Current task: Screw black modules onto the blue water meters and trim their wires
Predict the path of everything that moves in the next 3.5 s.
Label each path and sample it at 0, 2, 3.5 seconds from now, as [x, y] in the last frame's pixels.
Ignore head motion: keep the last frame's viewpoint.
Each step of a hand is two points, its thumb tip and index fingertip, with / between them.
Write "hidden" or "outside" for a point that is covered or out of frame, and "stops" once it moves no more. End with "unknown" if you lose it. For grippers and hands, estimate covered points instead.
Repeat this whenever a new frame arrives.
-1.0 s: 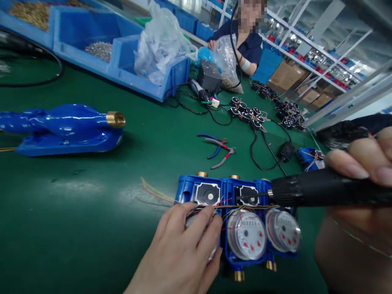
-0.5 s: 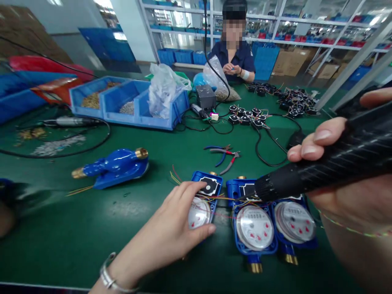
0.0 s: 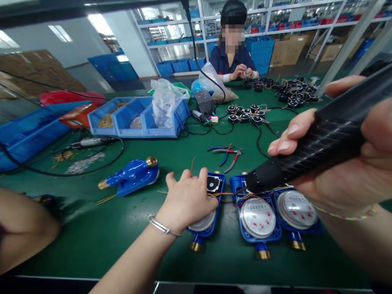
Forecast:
black electric screwdriver: hidden [171, 137] [99, 198]
blue water meter with black module: [204, 208] [166, 214] [170, 214]
left hand: [213, 196]/[208, 179] [165, 231]/[169, 223] [181, 227]/[166, 227]

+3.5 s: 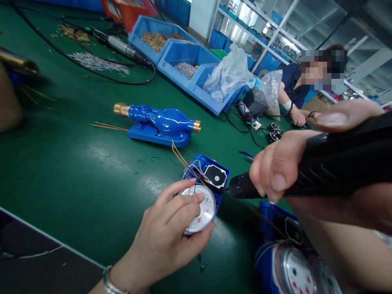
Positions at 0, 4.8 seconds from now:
blue water meter with black module: [202, 198] [221, 215]
left hand: [206, 224]/[201, 217] [213, 237]/[219, 238]

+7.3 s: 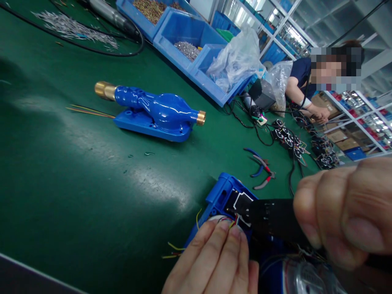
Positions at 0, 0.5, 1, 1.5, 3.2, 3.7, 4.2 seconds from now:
black electric screwdriver: hidden [385, 179] [256, 165] [287, 186] [297, 181] stops
blue water meter with black module: [226, 223] [228, 223] [221, 255] hidden hidden hidden outside

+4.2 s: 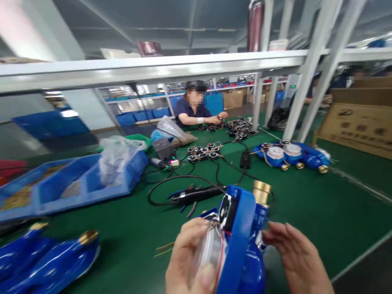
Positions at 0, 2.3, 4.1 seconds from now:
blue water meter with black module: [233, 245] [318, 146] [318, 146]
blue water meter with black module: [221, 265] [221, 265] [294, 223]
blue water meter with black module: [252, 240] [252, 240] [333, 202]
left hand: [213, 257]/[206, 233] [178, 255]/[165, 233] [276, 207]/[300, 210]
right hand: [298, 280]/[286, 225] [262, 180]/[259, 180] [333, 198]/[319, 187]

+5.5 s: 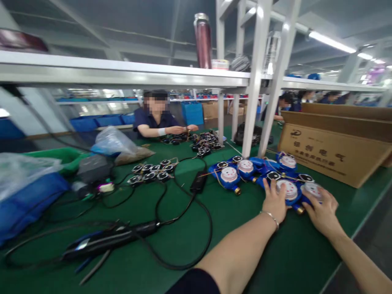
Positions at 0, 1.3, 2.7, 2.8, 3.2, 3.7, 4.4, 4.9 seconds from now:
blue water meter with black module: [284, 189] hidden hidden hidden hidden hidden [202, 246] [202, 246]
left hand: [297, 205]/[290, 188] outside outside outside outside unknown

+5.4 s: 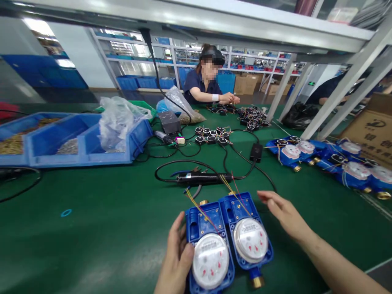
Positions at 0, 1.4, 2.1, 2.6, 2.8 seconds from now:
black electric screwdriver: [202, 178] [201, 182] [213, 157] [220, 160] [220, 160]
red and grey handled cutters: [197, 190] hidden [194, 179] [176, 167] [182, 147]
left hand: [190, 238]/[183, 214] [167, 219]/[164, 213] [194, 188]/[188, 184] [174, 174]/[169, 172] [181, 171]/[180, 172]
right hand: [267, 202]/[257, 193] [216, 174]/[215, 167] [218, 161]/[220, 153] [232, 172]/[230, 155] [242, 184]/[239, 181]

